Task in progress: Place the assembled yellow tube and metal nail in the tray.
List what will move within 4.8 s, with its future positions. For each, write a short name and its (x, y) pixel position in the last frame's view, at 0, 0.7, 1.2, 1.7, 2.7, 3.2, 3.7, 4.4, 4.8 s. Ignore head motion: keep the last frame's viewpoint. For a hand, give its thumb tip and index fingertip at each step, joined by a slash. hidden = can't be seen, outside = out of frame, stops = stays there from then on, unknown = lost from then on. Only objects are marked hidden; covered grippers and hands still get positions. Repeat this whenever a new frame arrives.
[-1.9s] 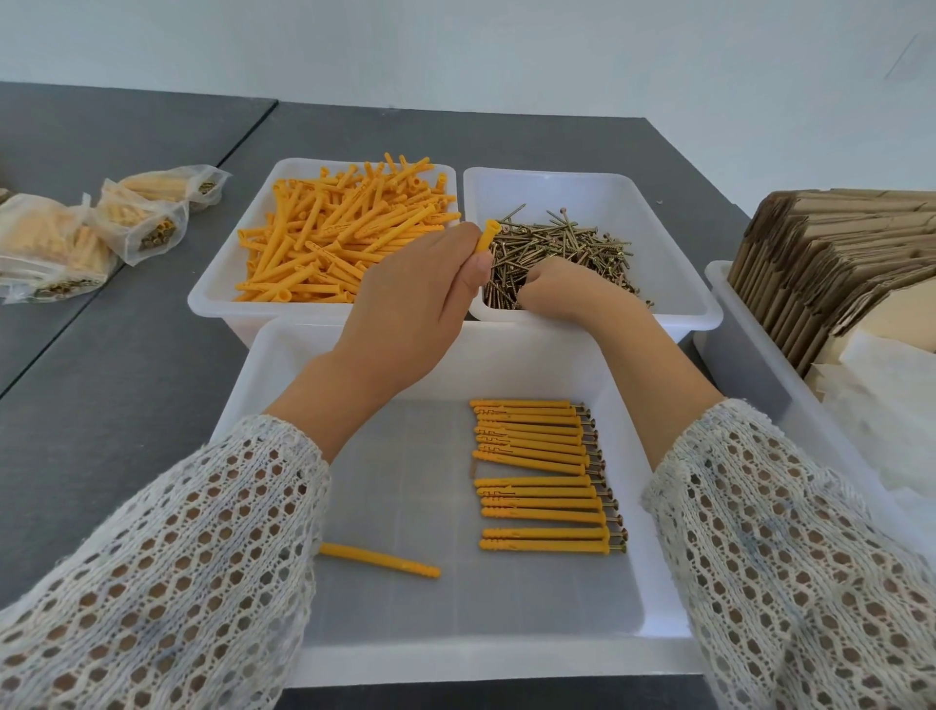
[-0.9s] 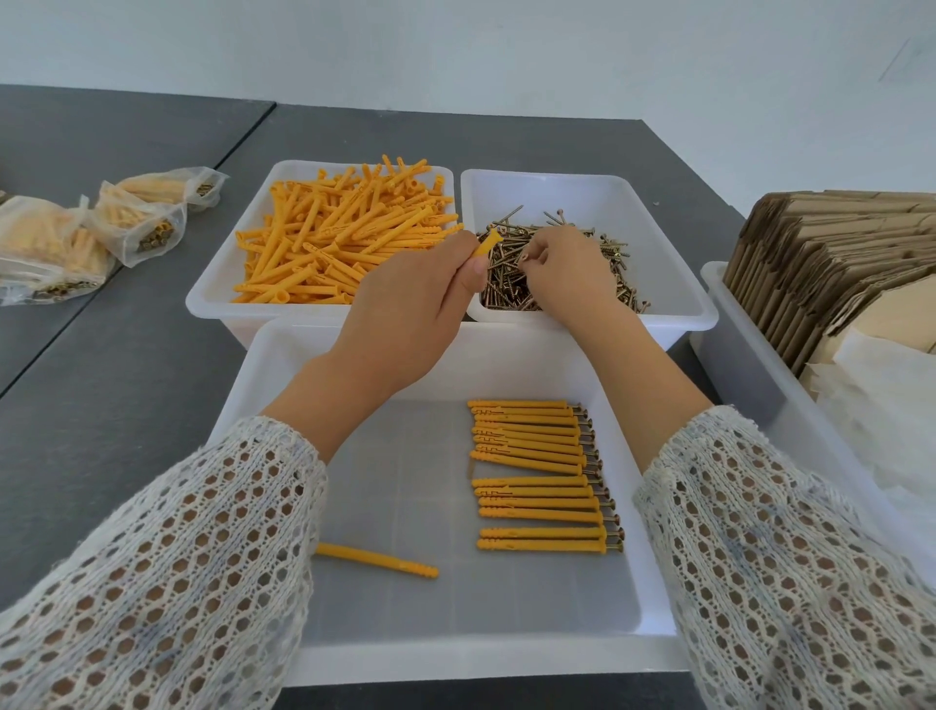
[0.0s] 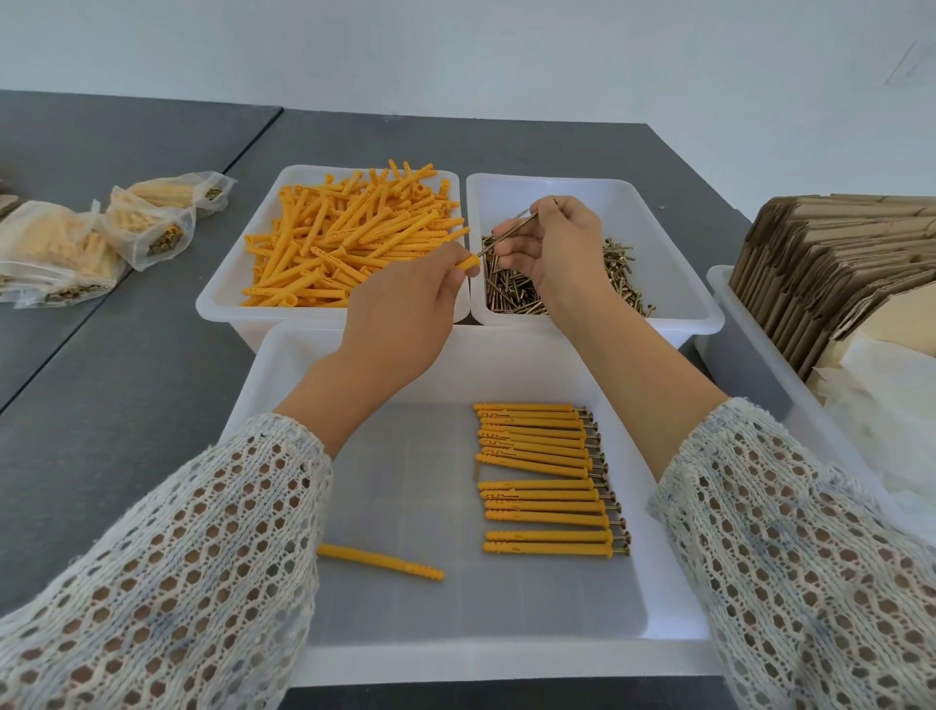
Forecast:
yellow plastic tube: (467, 263) (446, 246) (456, 268) (461, 272) (614, 565) (557, 560) stops
metal nail: (507, 234) (465, 232) (468, 264) (475, 268) (640, 569) stops
row of yellow tubes with nails: (547, 479) (547, 479) (547, 479) (547, 479) (547, 479) (547, 479) (575, 492) (572, 498) (591, 500)
left hand: (453, 261)/(468, 264) (432, 246)/(438, 269) (444, 264)/(448, 291) (450, 264)/(448, 286) (619, 584)/(593, 540) (557, 409)/(526, 421) (504, 434)/(473, 436) (516, 444)/(472, 441) (615, 562)/(590, 427)
right hand: (546, 212)/(533, 212) (487, 207)/(463, 262) (495, 274)/(496, 291) (489, 281)/(495, 288) (515, 259)/(509, 262) stops

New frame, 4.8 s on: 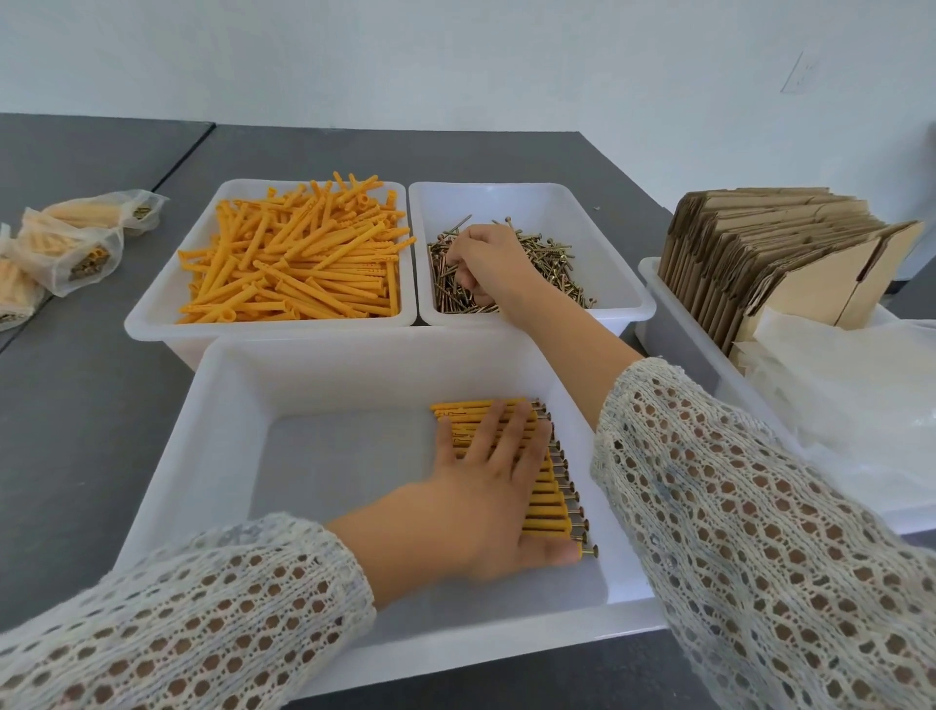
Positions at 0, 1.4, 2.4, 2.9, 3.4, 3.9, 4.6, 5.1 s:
row of yellow tubes with nails: (538, 477) (542, 469) (518, 474) (517, 473) (532, 472) (529, 471) (510, 453) (508, 454)
left hand: (574, 542)/(543, 417) (584, 553)/(543, 411) (454, 526)/(514, 396) (480, 520)/(513, 394) (586, 553)/(537, 418) (592, 550)/(536, 414) (604, 504)/(525, 394) (604, 518)/(528, 392)

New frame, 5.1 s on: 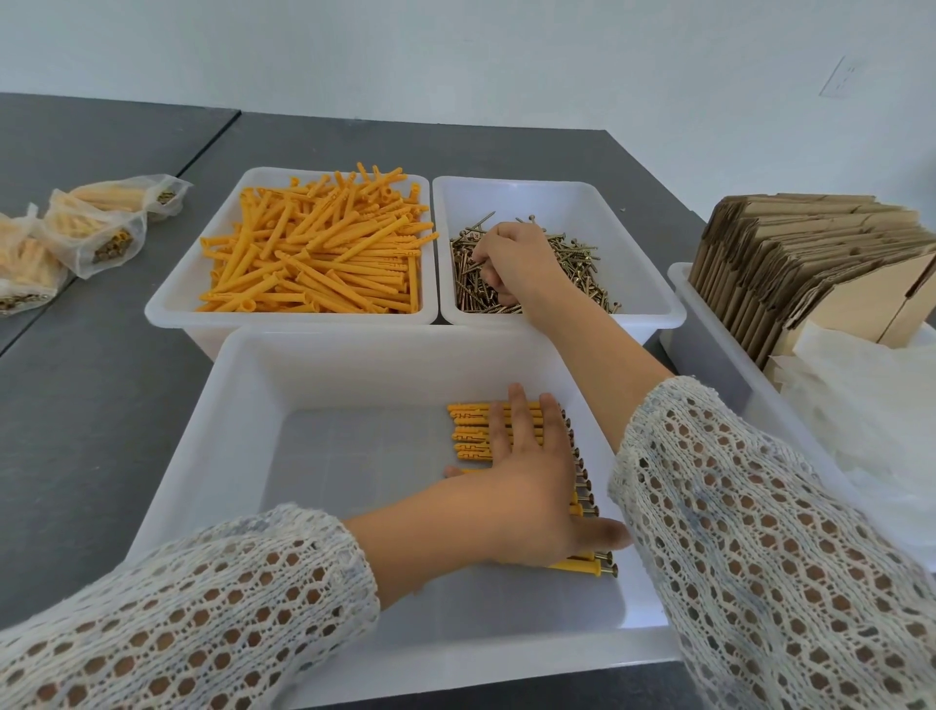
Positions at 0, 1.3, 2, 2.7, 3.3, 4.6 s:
yellow plastic tube: hidden hidden hidden (345, 257) (395, 260) (440, 281)
metal nail: hidden hidden hidden hidden (505, 246) (469, 267)
row of yellow tubes with nails: (526, 461) (517, 489) stops
left hand: (624, 534)/(548, 397) (552, 323)/(533, 342) (368, 284)/(373, 277) (369, 258)/(378, 248) (407, 275)/(410, 249) (437, 284)/(443, 282)
right hand: (488, 255)/(480, 259) (515, 253)/(521, 259) (490, 294)/(495, 305) (495, 282)/(475, 290) (527, 257)/(506, 240) (502, 241)/(476, 241)

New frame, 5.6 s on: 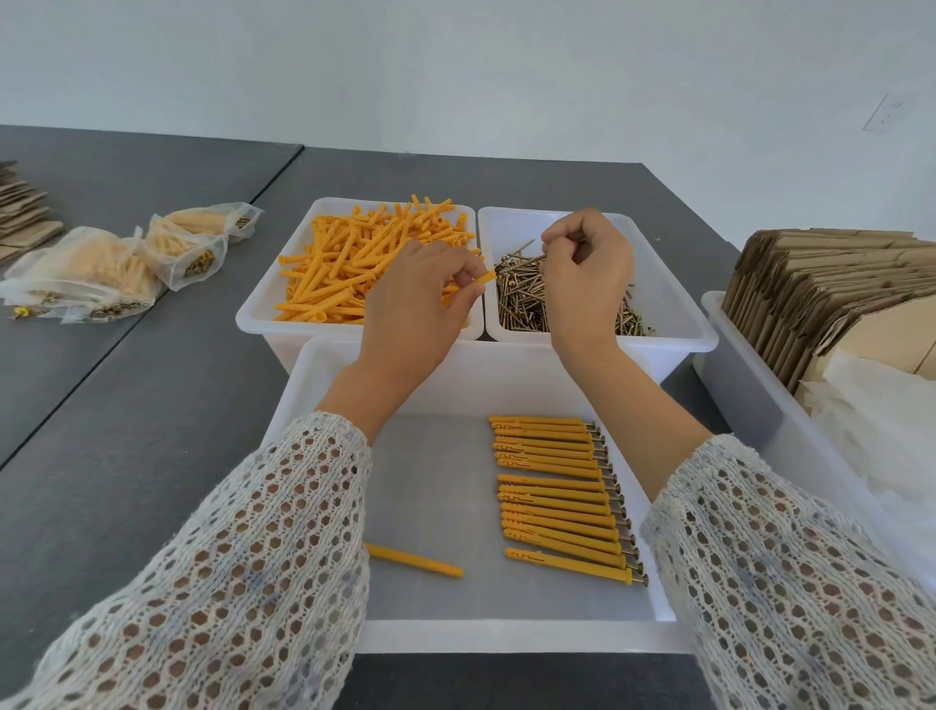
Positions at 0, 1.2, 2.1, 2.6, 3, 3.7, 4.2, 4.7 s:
yellow plastic tube: (480, 280) (486, 320) (630, 589) hidden hidden (570, 573) stops
metal nail: (521, 263) (510, 249) (647, 594) stops
yellow plastic tube: hidden hidden hidden hidden hidden hidden (402, 289) (425, 300)
left hand: (480, 282)/(481, 274) (504, 270)/(512, 282) (629, 591)/(615, 566) (628, 570)/(610, 560) (641, 580)/(617, 563) (367, 293)/(356, 283) (408, 290)/(417, 283) (442, 302)/(441, 304)
right hand: (568, 249)/(543, 242) (599, 269)/(584, 241) (589, 284)/(564, 274) (587, 282)/(561, 274) (585, 281)/(558, 280) (540, 323)/(547, 330) (557, 310)/(556, 309) (546, 278)/(531, 283)

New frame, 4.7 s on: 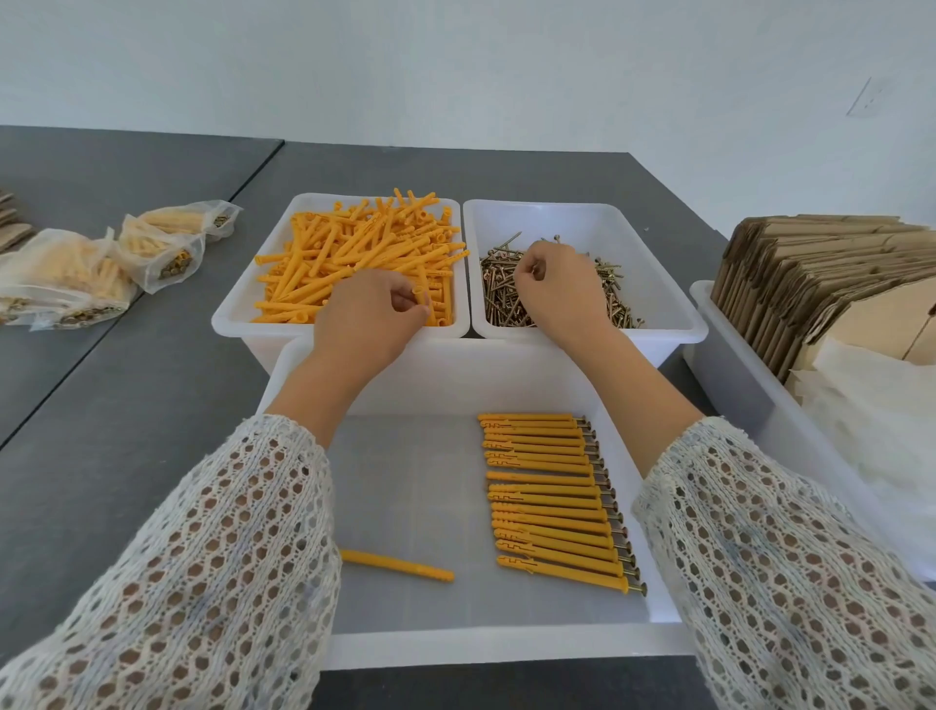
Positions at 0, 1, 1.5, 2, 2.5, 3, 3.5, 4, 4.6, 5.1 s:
yellow plastic tube: (409, 297) (449, 273) (448, 275) (457, 258) (602, 429) (631, 593) (619, 598) (624, 596) (567, 586) (567, 586)
metal nail: (532, 266) (494, 253) (489, 252) (470, 248) (627, 427) (651, 599) (641, 603) stops
left hand: (427, 299)/(426, 301) (443, 268)/(436, 287) (443, 270)/(440, 280) (451, 258)/(448, 279) (612, 428)/(587, 445) (634, 581)/(598, 556) (620, 578)/(593, 560) (635, 588)/(599, 556) (580, 369)/(546, 388) (346, 265)/(348, 281)
right hand: (533, 271)/(518, 277) (545, 238)/(526, 237) (541, 238)/(519, 237) (504, 213)/(458, 249) (573, 247)/(536, 257) (564, 251)/(528, 263) (556, 254)/(523, 266) (552, 255)/(521, 267) (550, 290)/(553, 297) (544, 310)/(550, 320)

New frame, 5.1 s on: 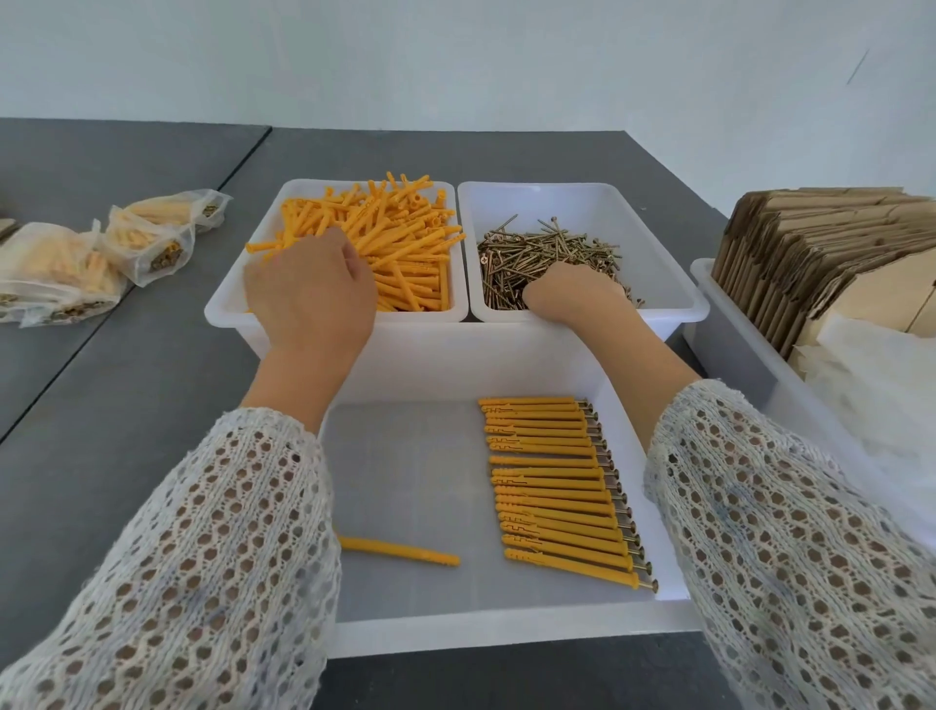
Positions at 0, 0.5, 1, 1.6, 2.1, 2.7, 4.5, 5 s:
yellow plastic tube: hidden hidden (401, 248) (470, 274) (476, 266) (462, 258) hidden hidden
metal nail: hidden hidden (550, 235) (560, 209) (515, 222) (504, 232) hidden hidden
left hand: (339, 251)/(342, 268) (373, 272)/(388, 292) (411, 243)/(415, 239) (465, 268)/(459, 277) (471, 263)/(469, 271) (455, 256)/(455, 273) unknown
right hand: (543, 292)/(549, 303) (547, 270)/(550, 283) (564, 246)/(552, 230) (553, 221)/(535, 228) (513, 215)/(504, 234) (510, 220)/(506, 231) unknown

